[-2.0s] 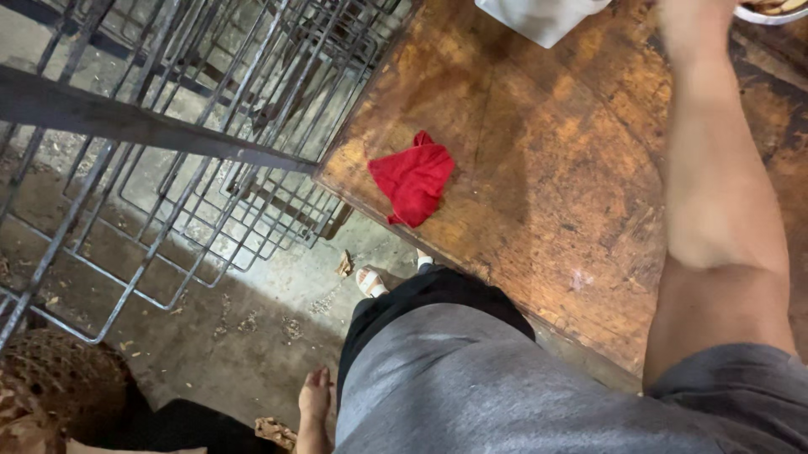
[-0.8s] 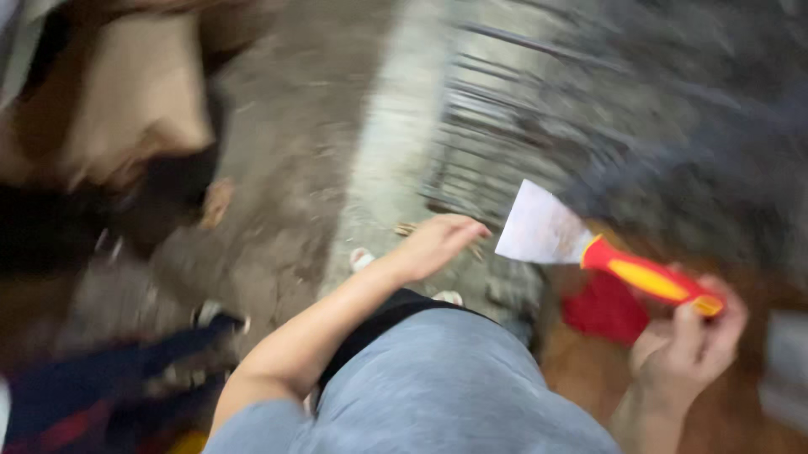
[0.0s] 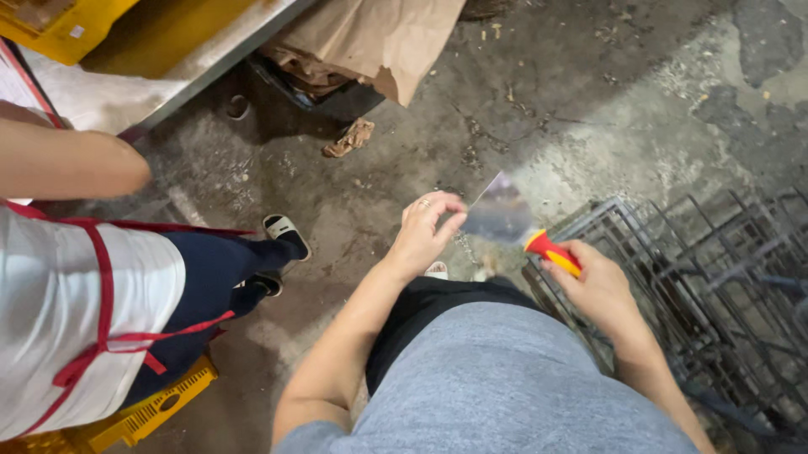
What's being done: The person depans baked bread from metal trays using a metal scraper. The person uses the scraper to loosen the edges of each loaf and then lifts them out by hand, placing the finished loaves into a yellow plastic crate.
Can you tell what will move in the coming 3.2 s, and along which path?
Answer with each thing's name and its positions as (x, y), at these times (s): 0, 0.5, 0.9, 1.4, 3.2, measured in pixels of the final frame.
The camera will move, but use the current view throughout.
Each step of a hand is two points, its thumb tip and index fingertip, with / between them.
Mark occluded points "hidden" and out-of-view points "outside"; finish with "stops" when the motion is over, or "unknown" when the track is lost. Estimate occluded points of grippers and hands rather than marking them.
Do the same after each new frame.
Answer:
metal scraper with red and yellow handle: (533, 240) (541, 105) outside outside hidden
left hand: (462, 221)/(457, 212) (425, 232)/(429, 236) (379, 205)/(368, 202) (405, 157)/(395, 157) (458, 161)/(452, 163)
right hand: (544, 268)/(556, 252) (553, 132)/(567, 118) (537, 13)/(549, 0) outside outside

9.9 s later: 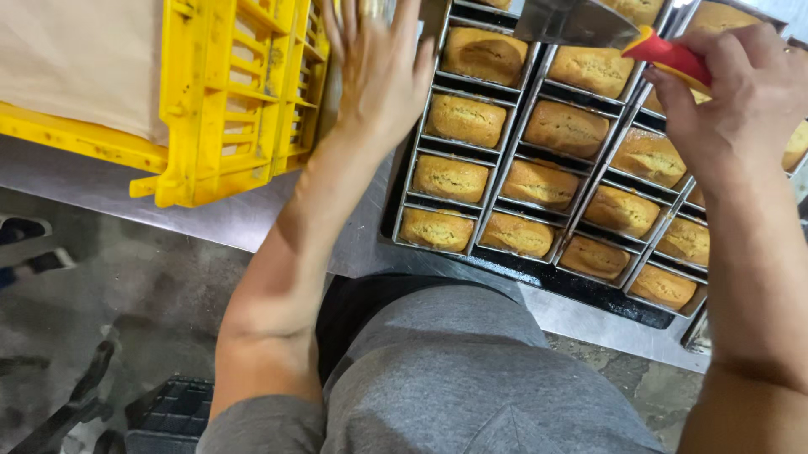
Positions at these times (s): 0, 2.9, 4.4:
metal scraper with red and yellow handle: (638, 40) (612, 56) (516, 157)
small golden loaf: (485, 55) (489, 27) hidden
left hand: (423, 50)/outside (439, 23)/outside (420, 154)/(409, 133)
right hand: (676, 92)/(697, 66) (622, 92)/(649, 78) (548, 207)/(557, 182)

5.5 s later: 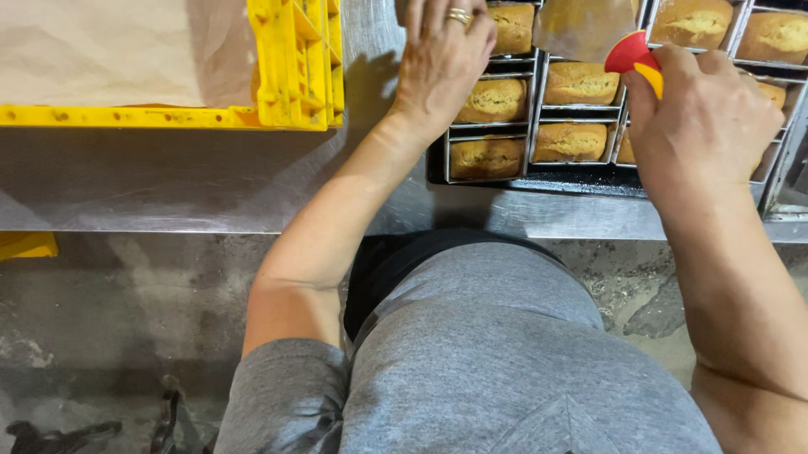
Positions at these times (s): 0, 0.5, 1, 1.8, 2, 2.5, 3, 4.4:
metal scraper with red and yellow handle: (624, 48) (645, 50) (699, 52) (617, 89) (613, 89) (605, 75) (640, 107) (596, 161)
small golden loaf: (505, 28) (515, 8) outside stops
small golden loaf: (491, 101) (491, 101) (491, 101) (491, 101) (513, 60) (515, 33) outside outside
small golden loaf: (486, 158) (486, 158) (486, 158) (486, 158) (486, 158) (486, 158) (486, 158) (500, 103)
right hand: (637, 82)/(662, 65) (665, 103)/(684, 73) (712, 116)/(734, 94) (627, 143)/(647, 129) (638, 141)/(650, 114) (604, 118)/(629, 94) (632, 161)/(656, 139) (596, 201)/(615, 186)

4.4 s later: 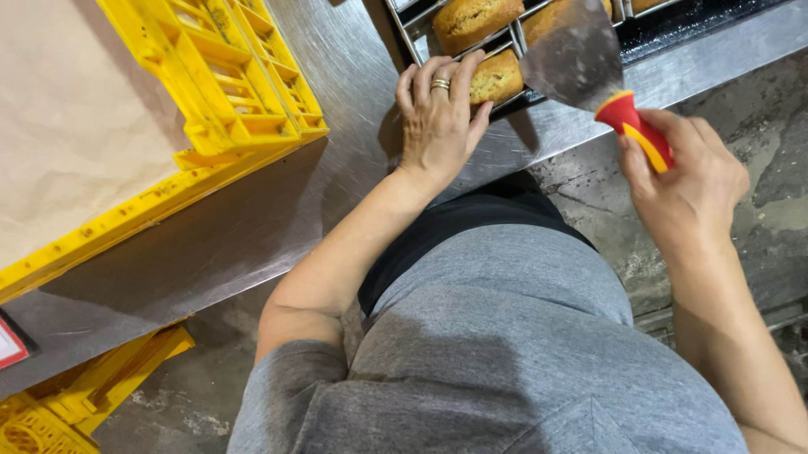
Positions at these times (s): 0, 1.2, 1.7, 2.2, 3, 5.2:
metal scraper with red and yellow handle: (614, 101) (705, 85) (754, 87) (720, 75) (584, 123) (346, 162)
small golden loaf: hidden hidden hidden outside (309, 39) hidden
small golden loaf: (492, 79) (423, 80) stops
left hand: (491, 105)/(475, 50) (481, 57)/outside unknown
right hand: (628, 142)/(645, 120) (709, 150)/(731, 122) (754, 144)/(789, 115) (732, 141)/(757, 116) (617, 155)/(610, 134) outside

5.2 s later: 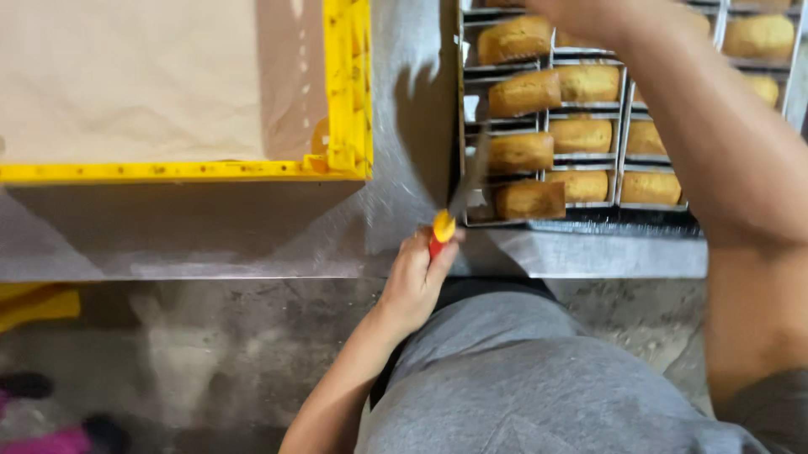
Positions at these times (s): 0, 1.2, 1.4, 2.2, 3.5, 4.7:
metal scraper with red and yellow handle: (448, 217) (659, 210) (651, 213) (660, 201) (662, 169) (726, 179)
small golden loaf: (579, 187) (579, 187) (579, 187) (606, 164) (610, 178) (610, 178)
small golden loaf: (581, 135) (581, 135) (581, 135) (581, 135) (588, 128) (599, 125)
left hand: (453, 245)/(454, 232) (462, 150)/(405, 103) (479, 145)/(459, 103) (576, 158)/(583, 140) (556, 120)/(573, 83) (594, 131)/(592, 59)
right hand: (517, 48)/(512, 16) (649, 248)/(670, 239) (647, 251)/(669, 235) (662, 238)/(681, 217) (649, 214)/(681, 179) (727, 224)/(752, 191)

